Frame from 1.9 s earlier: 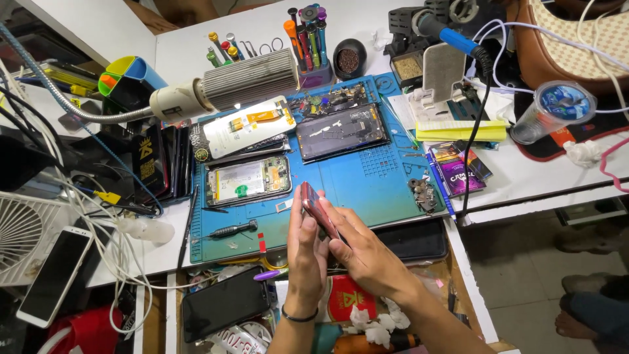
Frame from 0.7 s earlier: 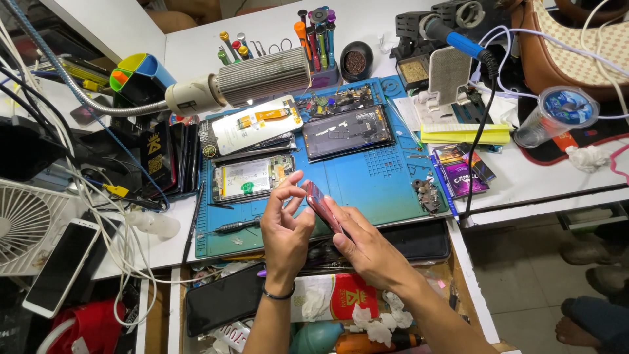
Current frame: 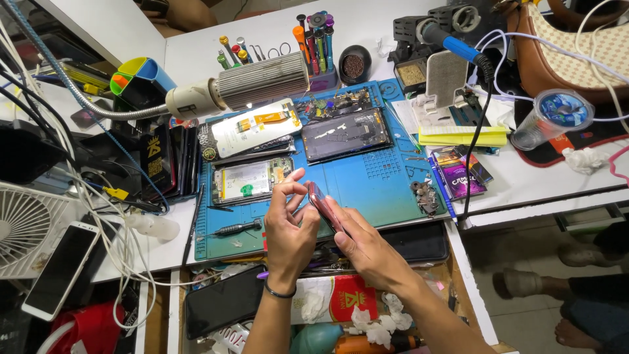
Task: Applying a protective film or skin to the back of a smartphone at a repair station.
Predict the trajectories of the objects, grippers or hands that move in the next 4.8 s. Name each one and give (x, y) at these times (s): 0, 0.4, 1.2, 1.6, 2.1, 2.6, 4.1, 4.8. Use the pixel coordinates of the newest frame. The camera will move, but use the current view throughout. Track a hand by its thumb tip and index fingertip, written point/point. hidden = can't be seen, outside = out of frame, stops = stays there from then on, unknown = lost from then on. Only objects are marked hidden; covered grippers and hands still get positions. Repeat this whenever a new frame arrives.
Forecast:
red smartphone with black gold-logo screen panel: (326, 211) (329, 211) (339, 231) (334, 211) (336, 206) (342, 224) (348, 231) (363, 228)
left hand: (312, 210)/(309, 196) (316, 205)/(315, 195) (304, 189)/(315, 190) (334, 218)/(290, 178) (342, 212)/(294, 175) (317, 210)/(301, 185) (299, 208)/(286, 179) (341, 218)/(322, 252)
right hand: (338, 233)/(326, 197) (339, 230)/(328, 196) (348, 224)/(317, 225) (344, 228)/(325, 198) (347, 219)/(323, 188) (357, 215)/(322, 219) (361, 213)/(327, 214) (379, 206)/(348, 217)

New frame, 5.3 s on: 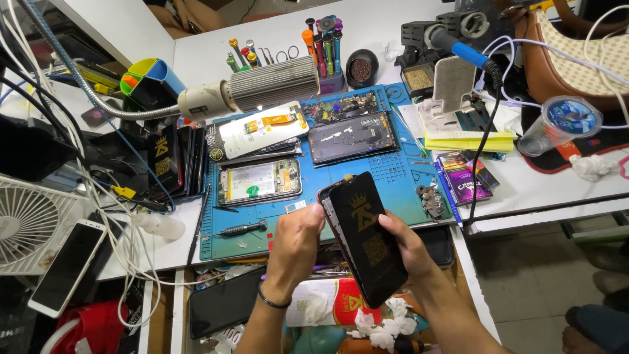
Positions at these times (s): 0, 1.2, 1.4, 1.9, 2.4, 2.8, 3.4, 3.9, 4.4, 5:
red smartphone with black gold-logo screen panel: (363, 239) (366, 227) (365, 225) (347, 232) (334, 232) (326, 233) (311, 230) (313, 232) (327, 239) (335, 254)
left hand: (314, 209)/(312, 241) (347, 238)/(335, 270) (343, 235)/(330, 265) (335, 227)/(346, 217) (316, 223)/(332, 213) (315, 229)/(326, 215) (301, 229)/(317, 219) (303, 229)/(318, 219) (316, 235)/(334, 226) (326, 246)/(342, 239)
right hand: (379, 217)/(351, 224) (384, 209)/(371, 221) (382, 206)/(358, 213) (370, 214)/(334, 206) (352, 221)/(326, 213) (357, 222)/(349, 188) (347, 232)/(366, 249) (345, 233)/(364, 253) (352, 225)/(371, 244) (363, 212)/(376, 232)

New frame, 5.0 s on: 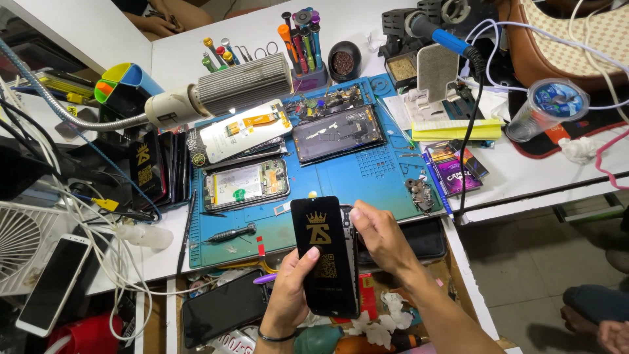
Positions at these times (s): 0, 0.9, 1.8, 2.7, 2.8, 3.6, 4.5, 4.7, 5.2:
red smartphone with black gold-logo screen panel: (326, 257) (273, 225) (300, 230) (335, 214) (337, 214) (354, 205) (362, 208) (363, 207) (371, 201)
left hand: (316, 249)/(334, 240) (259, 222)/(274, 209) (291, 225)/(307, 218) (331, 207)/(344, 203) (333, 207)/(343, 201) (304, 216)/(312, 229) (338, 241)/(324, 261) (342, 260)/(323, 282) (347, 264)/(335, 282)
right hand: (353, 212)/(367, 231) (325, 256)/(355, 263) (331, 238)/(352, 255) (354, 212)/(331, 202) (354, 210)/(331, 203) (370, 201)/(356, 204) (381, 199)/(362, 195) (381, 199)/(360, 191) (391, 193)/(371, 185)

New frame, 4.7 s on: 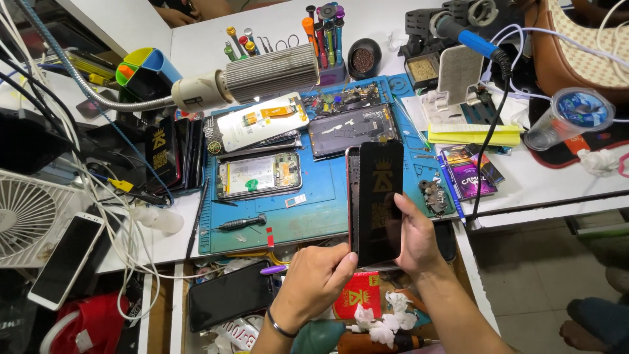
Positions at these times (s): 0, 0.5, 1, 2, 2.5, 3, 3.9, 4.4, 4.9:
red smartphone with black gold-logo screen panel: (375, 204) (384, 198) (378, 204) (357, 232) (358, 213) (333, 220) (311, 212) (328, 224) (325, 232)
left hand: (352, 254)/(331, 275) (357, 258)/(343, 276) (346, 247)/(339, 270) (311, 186)/(304, 214) (337, 217)/(340, 213) (326, 219)/(339, 210) (302, 209)/(315, 202) (320, 220)/(335, 211) (310, 222)/(331, 214)
right hand: (394, 196)/(373, 188) (405, 192)/(384, 182) (398, 195)/(378, 191) (370, 217)/(353, 214) (372, 205)/(349, 193) (367, 214)/(364, 171) (345, 235)/(362, 251) (356, 221)/(364, 240) (361, 221)/(360, 236)

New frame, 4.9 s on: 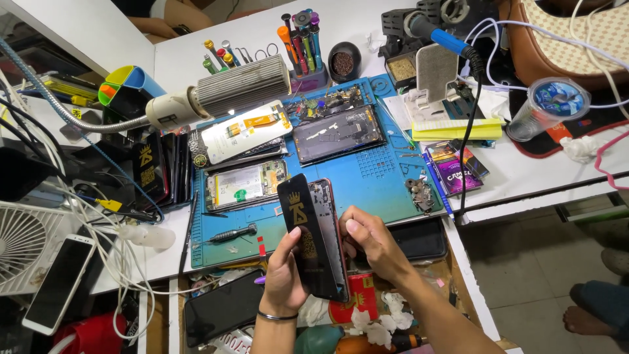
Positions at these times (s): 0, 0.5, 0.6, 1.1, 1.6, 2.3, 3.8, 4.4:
red smartphone with black gold-logo screen panel: (313, 238) (328, 256) (329, 256) (275, 211) (279, 206) (286, 199) (280, 194) (279, 195)
left hand: (299, 229)/(320, 219) (320, 249)/(336, 241) (321, 249)/(337, 242) (258, 211)/(275, 194) (264, 205)/(275, 196) (269, 202)/(280, 190) (268, 200)/(269, 195) (268, 201)/(263, 194)
right hand: (347, 225)/(348, 240) (361, 210)/(374, 231) (360, 212)/(371, 232) (339, 244)/(344, 261) (335, 236)/(352, 253) (319, 251)/(342, 270) (337, 234)/(346, 257) (336, 232)/(348, 256)

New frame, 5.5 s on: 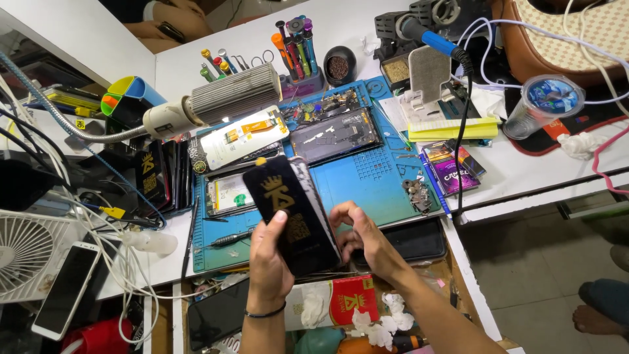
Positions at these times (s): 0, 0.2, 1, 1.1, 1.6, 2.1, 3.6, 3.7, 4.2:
red smartphone with black gold-logo screen panel: (293, 215) (325, 227) (332, 226) (331, 228) (329, 229) (340, 210) (328, 238) (327, 237) (337, 237)
left hand: (282, 214)/(298, 201) (320, 224)/(331, 226) (327, 225)/(308, 194) (326, 227)/(307, 193) (323, 229)/(298, 194) (357, 247)/(315, 199) (324, 255)/(301, 203) (326, 252)/(307, 198) (338, 256)/(312, 180)
right hand: (356, 212)/(330, 225) (368, 208)/(319, 205) (357, 214)/(324, 207) (356, 215)/(323, 206) (352, 219)/(322, 204) (356, 213)/(333, 193) (327, 250)/(323, 200) (327, 249)/(323, 198) (329, 246)/(327, 193)

